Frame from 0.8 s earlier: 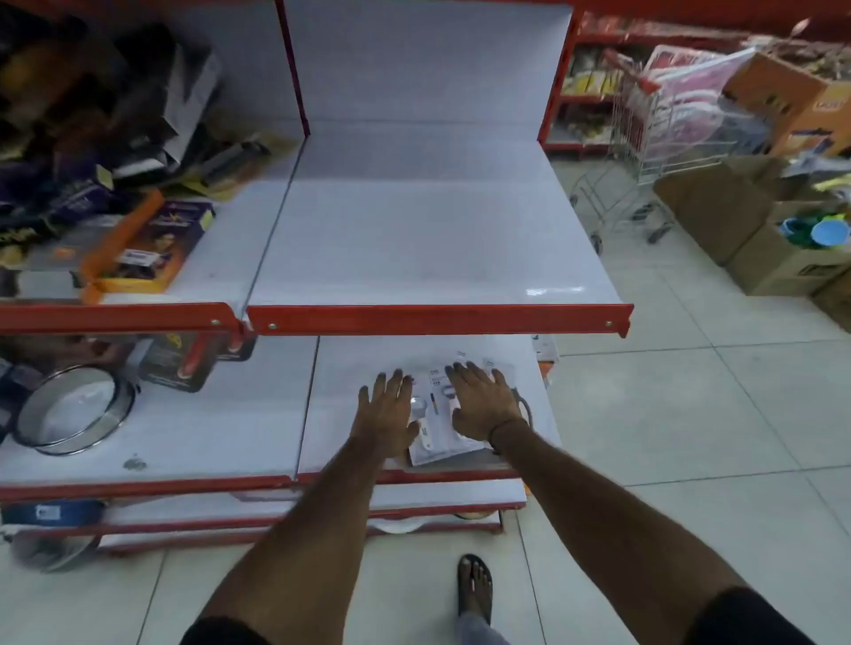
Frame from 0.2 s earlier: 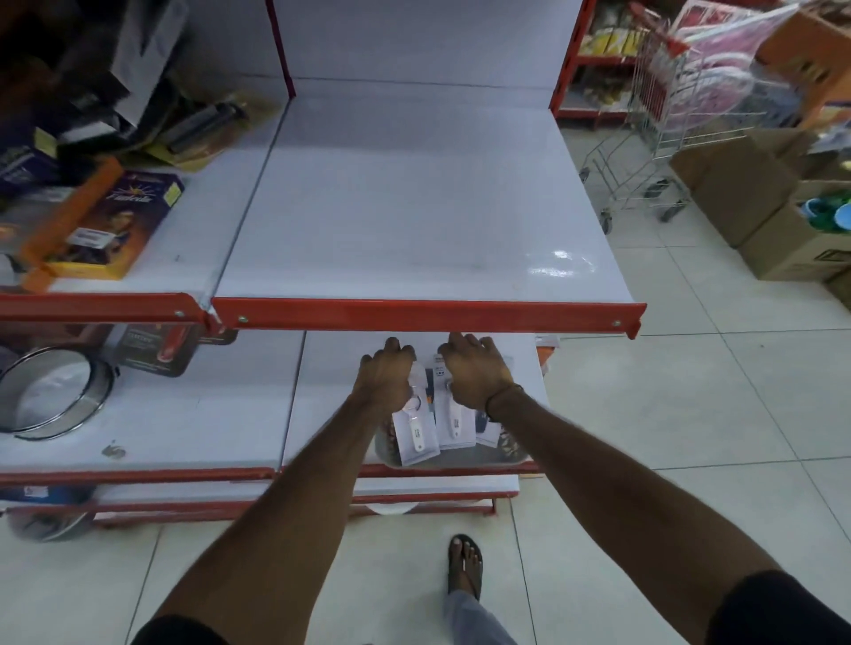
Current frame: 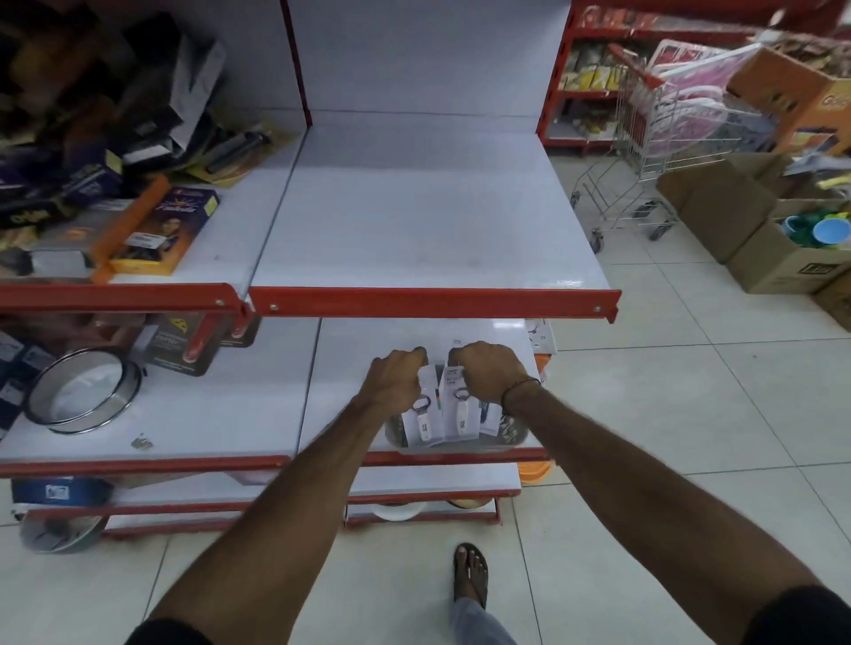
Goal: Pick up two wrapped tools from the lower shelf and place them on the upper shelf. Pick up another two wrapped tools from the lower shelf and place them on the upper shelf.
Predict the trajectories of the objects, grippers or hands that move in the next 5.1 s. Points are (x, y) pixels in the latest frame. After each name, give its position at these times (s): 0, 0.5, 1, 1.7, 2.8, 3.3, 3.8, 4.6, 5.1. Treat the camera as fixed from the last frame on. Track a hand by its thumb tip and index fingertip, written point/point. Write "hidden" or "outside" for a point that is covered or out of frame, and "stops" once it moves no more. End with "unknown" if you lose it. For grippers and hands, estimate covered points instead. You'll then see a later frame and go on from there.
packaged white-handled bottle opener: (422, 411) (356, 311) (359, 235) (374, 255) stops
packaged white-handled bottle opener: (461, 403) (474, 307) (437, 222) (425, 252) stops
packaged black-handled bottle opener: hidden (456, 386) (456, 386) (456, 386) (452, 394) (457, 392) (479, 255) stops
packaged black-handled bottle opener: (491, 415) (491, 415) (491, 415) (491, 415) (486, 397) (487, 394) (560, 265) (534, 254) (535, 265)
left hand: (409, 378)/(419, 368) (345, 232)/(367, 216) (353, 169)/(368, 163) (363, 229)/(369, 198) (466, 364)/(473, 342) (456, 379)/(462, 361) (451, 190)/(476, 164) (471, 215)/(487, 211) (384, 270)/(381, 220)
right hand: (469, 374)/(455, 362) (478, 246)/(454, 223) (443, 169)/(424, 155) (431, 212)/(417, 184) (493, 373)/(501, 340) (498, 368)/(494, 356) (579, 198)/(568, 194) (538, 207)/(524, 210) (460, 268)/(451, 221)

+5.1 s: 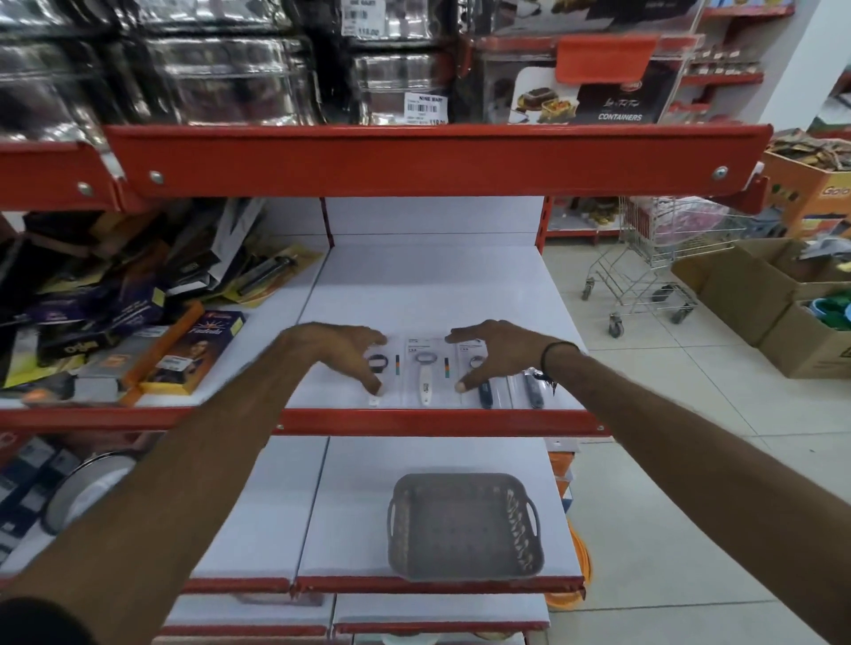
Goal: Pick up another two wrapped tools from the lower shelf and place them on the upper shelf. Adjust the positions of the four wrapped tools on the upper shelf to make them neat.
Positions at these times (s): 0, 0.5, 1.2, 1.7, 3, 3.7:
packaged black-handled bottle opener: (532, 380) (532, 380) (532, 380) (532, 380) (527, 374) (515, 375)
left hand: (383, 392)/(384, 339) (377, 400)/(383, 345) (380, 398)/(383, 347) (421, 396)/(422, 353) (477, 403)/(468, 360) (477, 401)/(470, 358)
right hand: (456, 388)/(449, 339) (434, 400)/(429, 358) (442, 394)/(436, 343) (481, 396)/(471, 354) (538, 397)/(516, 354) (526, 399)/(503, 355)

